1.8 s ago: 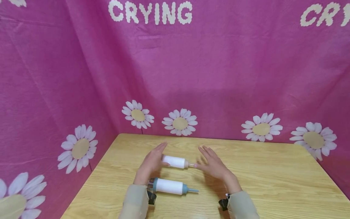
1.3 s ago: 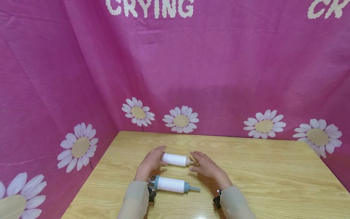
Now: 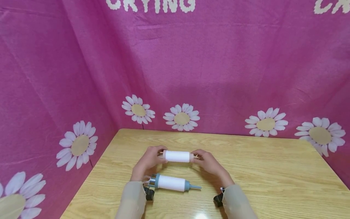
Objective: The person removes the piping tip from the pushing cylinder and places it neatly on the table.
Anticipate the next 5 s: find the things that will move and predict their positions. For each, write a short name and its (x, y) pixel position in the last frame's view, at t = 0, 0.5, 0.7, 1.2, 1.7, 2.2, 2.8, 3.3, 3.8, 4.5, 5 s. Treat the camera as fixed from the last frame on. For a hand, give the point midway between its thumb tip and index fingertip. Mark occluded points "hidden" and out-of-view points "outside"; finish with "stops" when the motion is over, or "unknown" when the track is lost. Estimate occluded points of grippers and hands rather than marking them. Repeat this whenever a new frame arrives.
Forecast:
white and pink piping cylinder: (177, 156) (180, 157) (182, 157) (193, 157) (205, 158) (209, 159) stops
pink piping tip: (197, 158) (202, 158) (204, 158) (216, 159) (229, 160) (234, 162) stops
pink screw ring: (191, 158) (196, 158) (198, 158) (210, 158) (222, 159) (227, 160) stops
left hand: (171, 153) (173, 154) (175, 154) (185, 153) (195, 154) (200, 155) stops
right hand: (192, 155) (196, 156) (198, 155) (209, 157) (221, 157) (226, 158) (226, 159) (224, 157) (227, 155) stops

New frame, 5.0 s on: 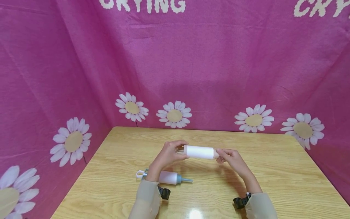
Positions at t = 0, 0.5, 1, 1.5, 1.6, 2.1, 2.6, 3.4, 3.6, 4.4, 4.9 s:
white and pink piping cylinder: (199, 152) (199, 152) (198, 152) (197, 152) (196, 152) (195, 153) (194, 156) (192, 160) (191, 160) (190, 160) (193, 160)
left hand: (190, 149) (190, 149) (189, 149) (188, 150) (188, 150) (187, 150) (186, 153) (185, 157) (184, 157) (184, 156) (191, 151)

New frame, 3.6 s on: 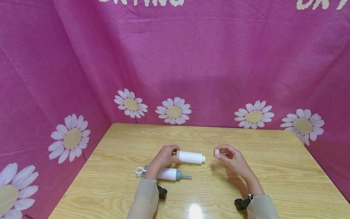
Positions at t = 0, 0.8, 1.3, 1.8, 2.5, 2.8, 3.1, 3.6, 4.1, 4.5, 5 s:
pink piping tip: (223, 153) (222, 154) (220, 153) (216, 154) (212, 154) (213, 155) (210, 154) (209, 154) (207, 156) (206, 156) (202, 156)
pink screw ring: (217, 152) (216, 153) (214, 152) (210, 153) (207, 154) (206, 155) (204, 152) (203, 153) stops
left hand: (183, 154) (183, 152) (190, 148) (199, 150) (206, 153) (206, 153) (203, 150) (203, 152) stops
right hand: (217, 150) (217, 150) (215, 149) (211, 151) (208, 152) (208, 151) (214, 150) (212, 154) (209, 154) (209, 154) (204, 152)

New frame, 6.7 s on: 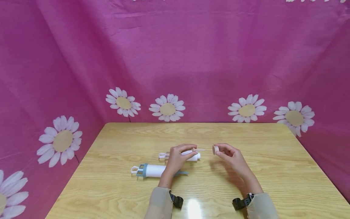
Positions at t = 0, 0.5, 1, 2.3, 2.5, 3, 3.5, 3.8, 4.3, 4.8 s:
pink piping tip: (199, 150) (206, 150) (213, 151) (220, 152) (221, 153) (221, 154) (224, 154) (224, 156) stops
pink screw ring: (215, 150) (227, 150) (237, 152) (243, 154) (243, 155) (243, 158) stops
left hand: (199, 147) (205, 148) (212, 149) (220, 150) (220, 151) (221, 151) (223, 154) (226, 156) (225, 158) (222, 158)
right hand: (216, 147) (226, 148) (237, 149) (242, 152) (241, 152) (239, 156) stops

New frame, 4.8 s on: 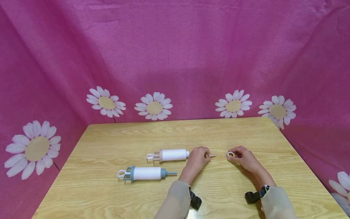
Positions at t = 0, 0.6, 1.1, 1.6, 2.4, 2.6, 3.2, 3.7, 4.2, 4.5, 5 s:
left hand: (211, 155) (210, 155) (210, 155) (211, 149) (194, 146) (187, 147) (160, 153) (143, 162) (140, 169) stops
right hand: (228, 153) (228, 153) (227, 152) (230, 147) (209, 148) (204, 149) (184, 155) (170, 164) (164, 170) (165, 171) (165, 167)

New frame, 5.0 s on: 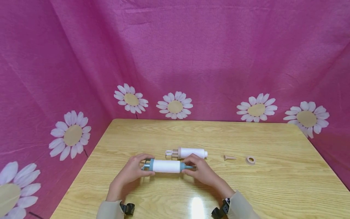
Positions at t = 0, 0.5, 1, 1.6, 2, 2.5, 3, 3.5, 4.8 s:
white and blue piping cylinder: (167, 166) (172, 165) (184, 165) (200, 164) (203, 163) (203, 163) (203, 164) stops
left hand: (158, 163) (162, 162) (173, 162) (188, 161) stops
right hand: (183, 165) (189, 163) (201, 164) (216, 161) (220, 160) (220, 160) (218, 163) stops

